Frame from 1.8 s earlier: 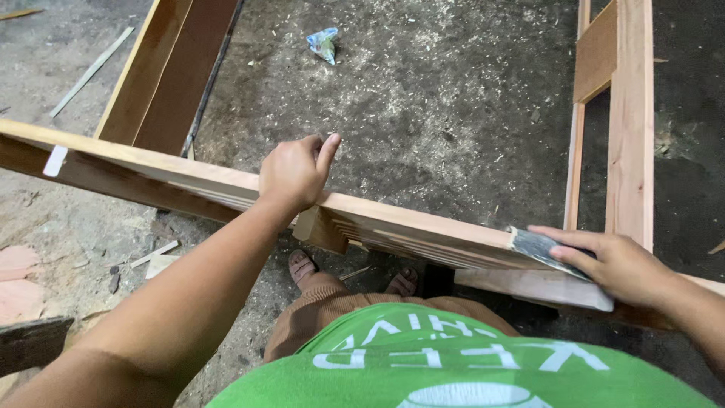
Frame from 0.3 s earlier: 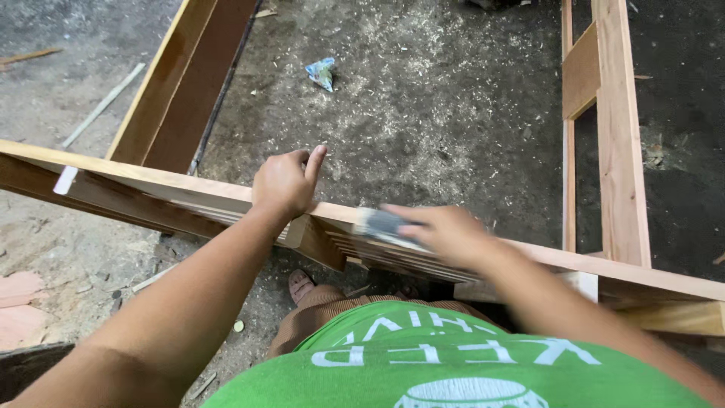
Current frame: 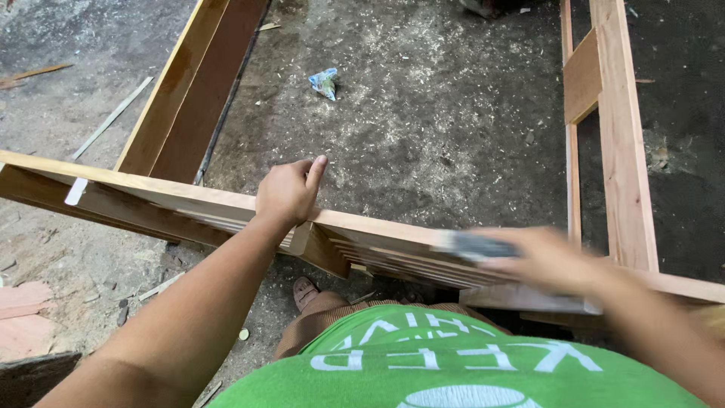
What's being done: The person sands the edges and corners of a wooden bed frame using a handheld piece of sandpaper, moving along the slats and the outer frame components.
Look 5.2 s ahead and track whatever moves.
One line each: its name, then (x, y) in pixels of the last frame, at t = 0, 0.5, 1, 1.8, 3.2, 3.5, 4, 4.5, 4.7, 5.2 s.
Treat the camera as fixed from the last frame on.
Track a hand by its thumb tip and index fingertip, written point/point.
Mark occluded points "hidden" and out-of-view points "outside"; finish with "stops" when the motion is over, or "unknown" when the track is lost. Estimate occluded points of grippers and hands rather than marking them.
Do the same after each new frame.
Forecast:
dark gray sandpaper: (478, 245) (577, 323) (498, 321) (470, 247) (412, 252) (423, 259) (420, 257) (466, 274) (484, 282) (482, 281)
left hand: (325, 159)/(314, 172) (408, 257)/(389, 243) (406, 240)/(395, 238) (381, 219)/(380, 220) (378, 218)/(370, 219) (378, 220)/(370, 219) (379, 216)/(372, 216) (377, 215)/(368, 214) stops
right hand: (479, 269)/(466, 234) (571, 333)/(565, 298) (493, 311)/(496, 300) (500, 240)/(490, 237) (445, 254)/(444, 246) (454, 255)/(453, 247) (447, 256)/(444, 247) (479, 272)/(474, 265) (494, 279)/(490, 271) (490, 279)/(490, 270)

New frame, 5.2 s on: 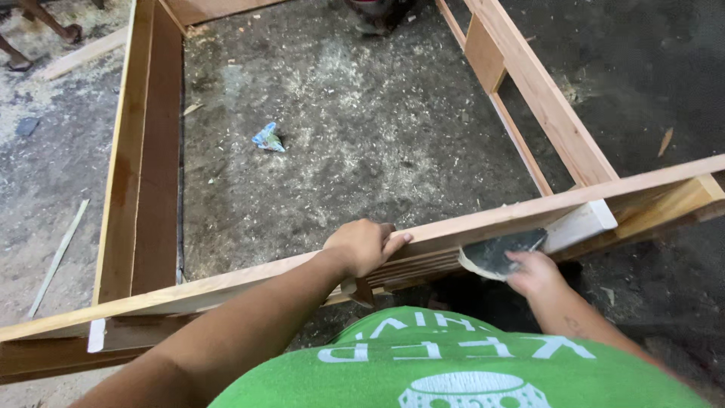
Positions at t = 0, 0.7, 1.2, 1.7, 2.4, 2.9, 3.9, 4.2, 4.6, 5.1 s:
dark gray sandpaper: (498, 254) (431, 277) (491, 259) (531, 282) (629, 327) (620, 285) (624, 224) (616, 227) (614, 253) (583, 259)
left hand: (408, 236)/(391, 241) (413, 243)/(395, 214) (409, 244)/(393, 230) (407, 245)/(391, 238) (400, 238)/(390, 238) (474, 196)/(446, 211) (534, 221)/(498, 216) stops
right hand: (505, 249)/(499, 241) (444, 268)/(438, 259) (452, 265)/(449, 254) (527, 313)/(521, 300) (637, 329)/(635, 318) (630, 289)/(627, 284) (620, 250)/(626, 216) (615, 256)/(616, 221) (623, 254)/(618, 246) (581, 239)/(571, 246)

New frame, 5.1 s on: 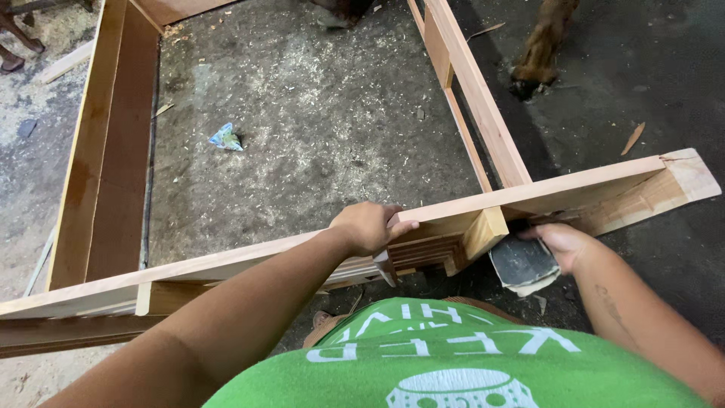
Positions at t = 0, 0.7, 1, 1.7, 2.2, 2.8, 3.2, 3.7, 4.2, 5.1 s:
dark gray sandpaper: (523, 261) (524, 257) (565, 240) (556, 228) (528, 243) (469, 284) (457, 273) (452, 275) (453, 275) (433, 259)
left hand: (418, 224)/(400, 214) (417, 225)/(399, 211) (417, 224)/(397, 213) (415, 225)/(393, 214) (414, 224)/(395, 216) (408, 213)/(396, 212) stops
right hand: (522, 239)/(515, 246) (523, 234)/(510, 240) (575, 228)/(569, 227) (561, 220)/(557, 218) (541, 228)/(536, 223) (472, 279)/(465, 270) (458, 259)/(463, 258) (452, 263)/(454, 263) (454, 263)/(454, 261) (443, 245)/(439, 234)

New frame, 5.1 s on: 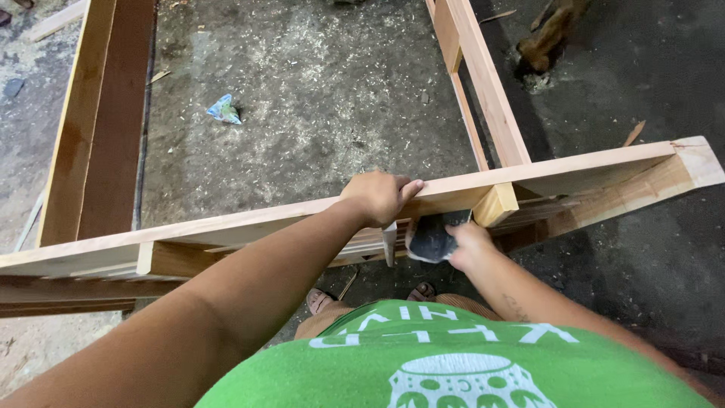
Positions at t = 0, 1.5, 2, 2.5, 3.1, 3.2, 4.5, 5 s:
dark gray sandpaper: (434, 238) (428, 236) (423, 240) (419, 239) outside (690, 127) (665, 138) (680, 157)
right hand: (444, 224)/(441, 214) (442, 222)/(437, 213) (433, 224)/(430, 217) (434, 228)/(429, 220) (658, 174)/(646, 147) (664, 172)/(656, 144) (669, 155)/(666, 130) (658, 158)/(661, 127)

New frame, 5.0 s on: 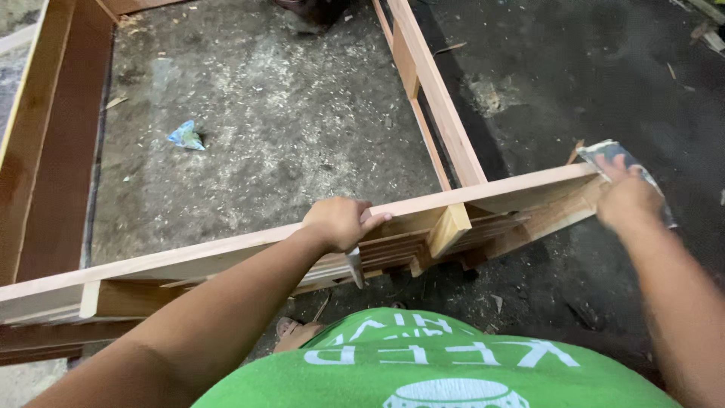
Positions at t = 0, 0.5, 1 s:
dark gray sandpaper: (623, 176) (465, 186) (474, 191)
right hand: (605, 177)/(605, 149) (459, 201)/(432, 183) (452, 202)/(431, 187)

